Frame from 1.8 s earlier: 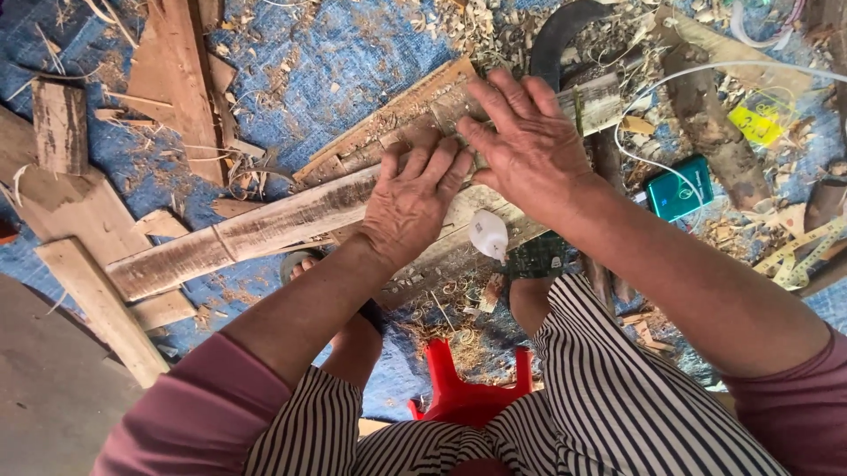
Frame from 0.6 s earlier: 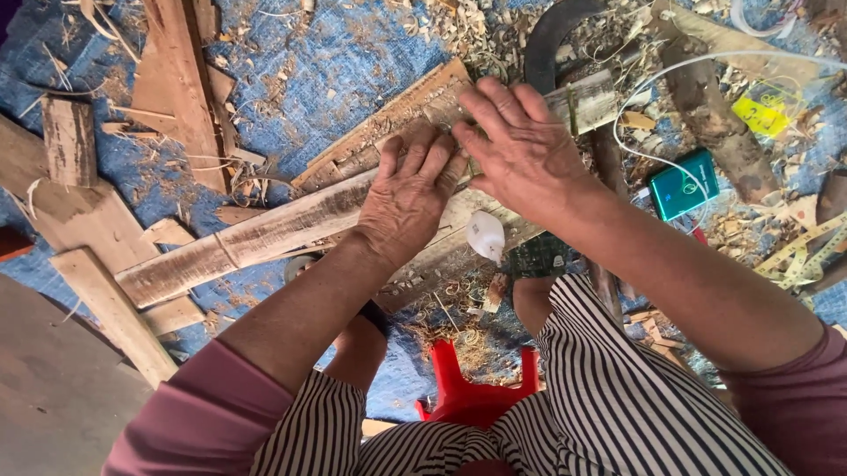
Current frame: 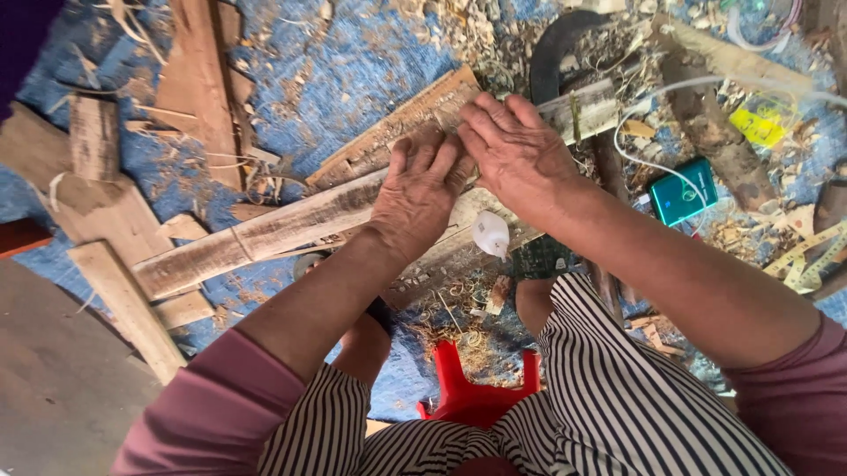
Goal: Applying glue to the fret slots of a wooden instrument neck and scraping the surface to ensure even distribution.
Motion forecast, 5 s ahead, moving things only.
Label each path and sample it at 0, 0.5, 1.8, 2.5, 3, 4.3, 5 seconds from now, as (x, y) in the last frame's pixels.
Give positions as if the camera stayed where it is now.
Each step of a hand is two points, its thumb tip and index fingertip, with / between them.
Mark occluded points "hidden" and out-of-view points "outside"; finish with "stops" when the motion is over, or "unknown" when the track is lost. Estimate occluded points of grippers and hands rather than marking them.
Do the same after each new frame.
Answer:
long wooden instrument neck with fret slots: (372, 197) (369, 196) (380, 190) (380, 190) (380, 190) (388, 182) (388, 185)
thin bamboo fret strip: hidden hidden hidden hidden hidden (407, 215) (443, 174)
left hand: (442, 190)/(476, 145) (389, 210)/(399, 185) (473, 204)/(465, 205) (418, 225)/(433, 218) (398, 217)/(399, 222) (393, 215)/(397, 196) (434, 175)/(452, 188)
right hand: (483, 167)/(458, 116) (477, 183)/(468, 136) (567, 171)/(553, 171) (523, 194)/(504, 188) (521, 195)/(503, 188) (506, 159)/(494, 99) (471, 192)/(478, 186)

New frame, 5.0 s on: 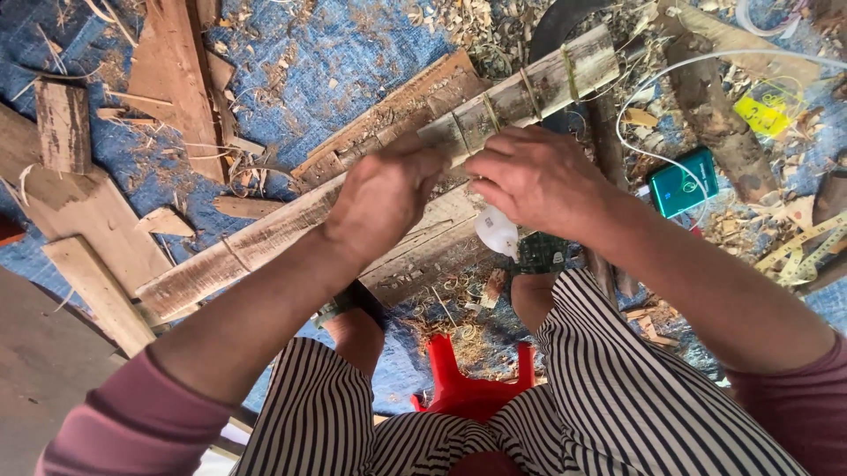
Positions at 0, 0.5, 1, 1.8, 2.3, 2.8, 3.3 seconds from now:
thin bamboo fret strip: (437, 164) (466, 131) (461, 134) (460, 134) hidden hidden hidden
left hand: (428, 165)/(447, 179) (446, 115)/(464, 110) (443, 136)/(453, 122) (454, 149)/(445, 139) (431, 151)/(453, 115) (431, 152)/(452, 120) (424, 163)/(458, 120)
right hand: (467, 183)/(474, 177) (481, 142)/(496, 157) (472, 156)/(486, 164) (474, 157)/(488, 165) (470, 161)/(455, 96) (473, 155)/(454, 89) (504, 123)/(474, 59)

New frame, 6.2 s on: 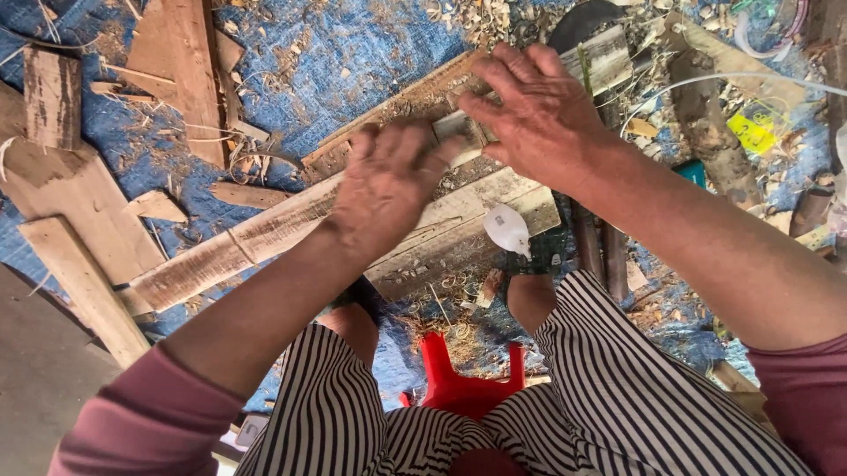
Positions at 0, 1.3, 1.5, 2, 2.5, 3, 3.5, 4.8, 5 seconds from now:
small white glue bottle: (507, 229) (507, 229) (507, 229) (507, 229) (507, 229) (507, 229) (507, 229) (563, 160) (549, 169)
left hand: (391, 132)/(395, 135) (423, 169)/(479, 124) (420, 173)/(477, 124) (442, 163)/(474, 123) (416, 165)/(472, 119) (407, 159)/(474, 122) (420, 171)/(478, 122) stops
right hand: (487, 153)/(465, 90) (501, 168)/(481, 97) (488, 156)/(464, 92) (487, 156)/(470, 90) (508, 149)/(486, 91) (506, 162)/(494, 110) (495, 151)/(466, 96) (548, 187)/(563, 134) (544, 192)/(547, 143)

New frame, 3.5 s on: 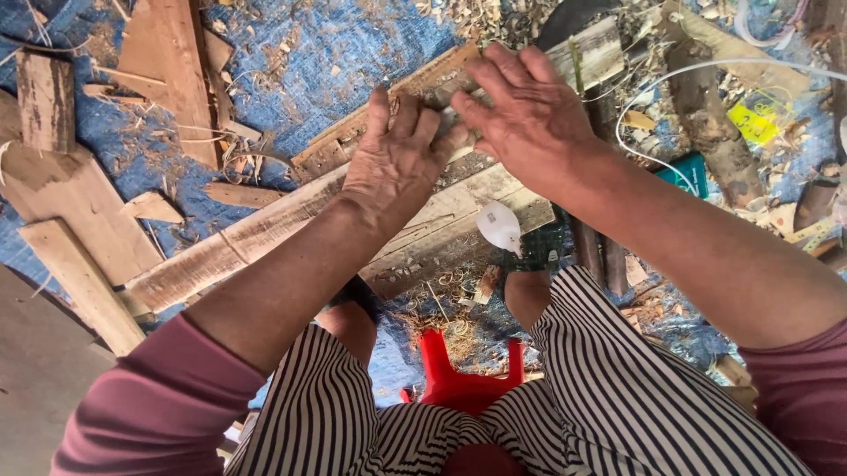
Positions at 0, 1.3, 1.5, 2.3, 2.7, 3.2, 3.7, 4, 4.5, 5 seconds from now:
small white glue bottle: (499, 226) (552, 155) (539, 165) (524, 169) (522, 170) (520, 168) (527, 166) (532, 160) (529, 139) (530, 142)
left hand: (410, 169)/(467, 118) (403, 169)/(463, 122) (406, 166)/(464, 121) (419, 158)/(468, 121) (426, 153)/(468, 120) (424, 150)/(464, 118) (424, 148)/(468, 113) (427, 146)/(465, 97) (408, 149)/(458, 109) (416, 148)/(466, 119)
right hand: (486, 147)/(455, 91) (539, 183)/(553, 128) (534, 188)/(537, 138) (520, 190)/(523, 141) (520, 190)/(525, 142) (518, 188)/(523, 139) (522, 187)/(527, 142) (528, 184)/(536, 137) (526, 162)/(534, 112) (527, 163)/(534, 114)

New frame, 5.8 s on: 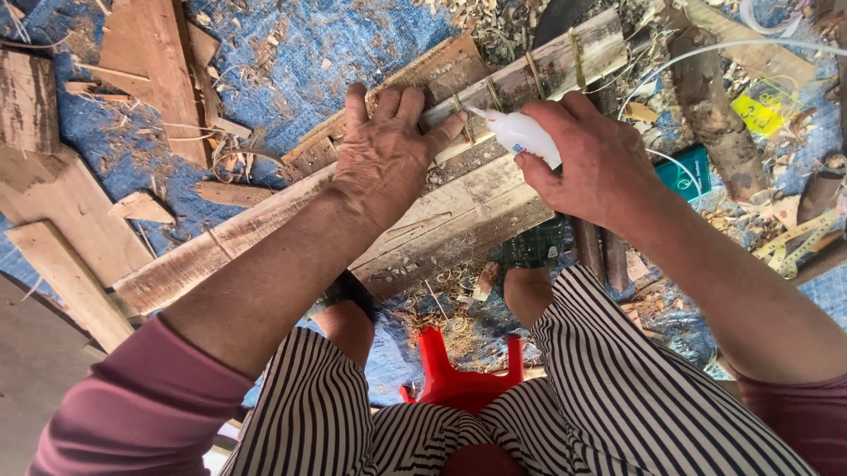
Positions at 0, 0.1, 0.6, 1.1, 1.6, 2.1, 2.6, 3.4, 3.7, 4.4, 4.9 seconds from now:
small white glue bottle: (525, 138) (522, 134) (511, 126) (512, 124) (514, 124) (511, 118) (520, 115) (509, 201) stops
left hand: (415, 146)/(464, 112) (418, 152)/(463, 113) (423, 150)/(462, 112) (423, 153)/(462, 115) (419, 153)/(461, 114) (414, 145)/(463, 111) (416, 155)/(461, 114) (410, 160)/(462, 117) (415, 161)/(460, 117) (369, 146)/(431, 113) (351, 221)/(323, 151)
right hand: (522, 159)/(526, 106) (520, 156)/(524, 101) (512, 149)/(516, 93) (513, 142)/(517, 89) (514, 145)/(518, 88) (514, 143)/(516, 88) (528, 140)/(529, 87) (522, 221)/(511, 182) (534, 142)/(525, 114) (483, 149)/(460, 89) (487, 146)/(463, 88)

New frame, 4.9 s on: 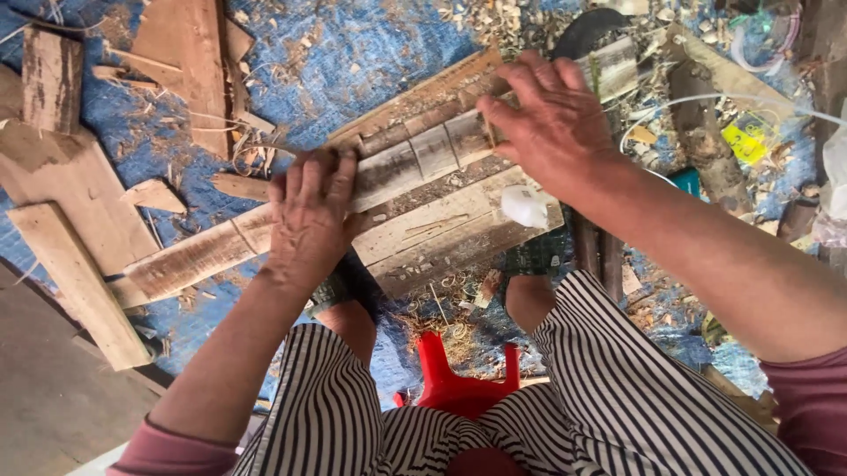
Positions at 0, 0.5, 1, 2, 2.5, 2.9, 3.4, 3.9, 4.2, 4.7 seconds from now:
left hand: (368, 219)/(350, 148) (363, 219)/(347, 148) (355, 215)/(349, 150) (355, 218)/(349, 155) (395, 189)/(471, 154) (434, 143)/(477, 130) (444, 165)/(473, 141) (445, 155)/(483, 132) (447, 165)/(483, 138) (442, 170)/(480, 143)
right hand: (504, 154)/(486, 99) (500, 162)/(480, 94) (506, 163)/(483, 103) (506, 158)/(484, 102) (500, 163)/(487, 107) (504, 164)/(483, 104) (505, 164)/(480, 83) (510, 113)/(512, 117) (512, 126)/(515, 119) (510, 163)/(498, 100)

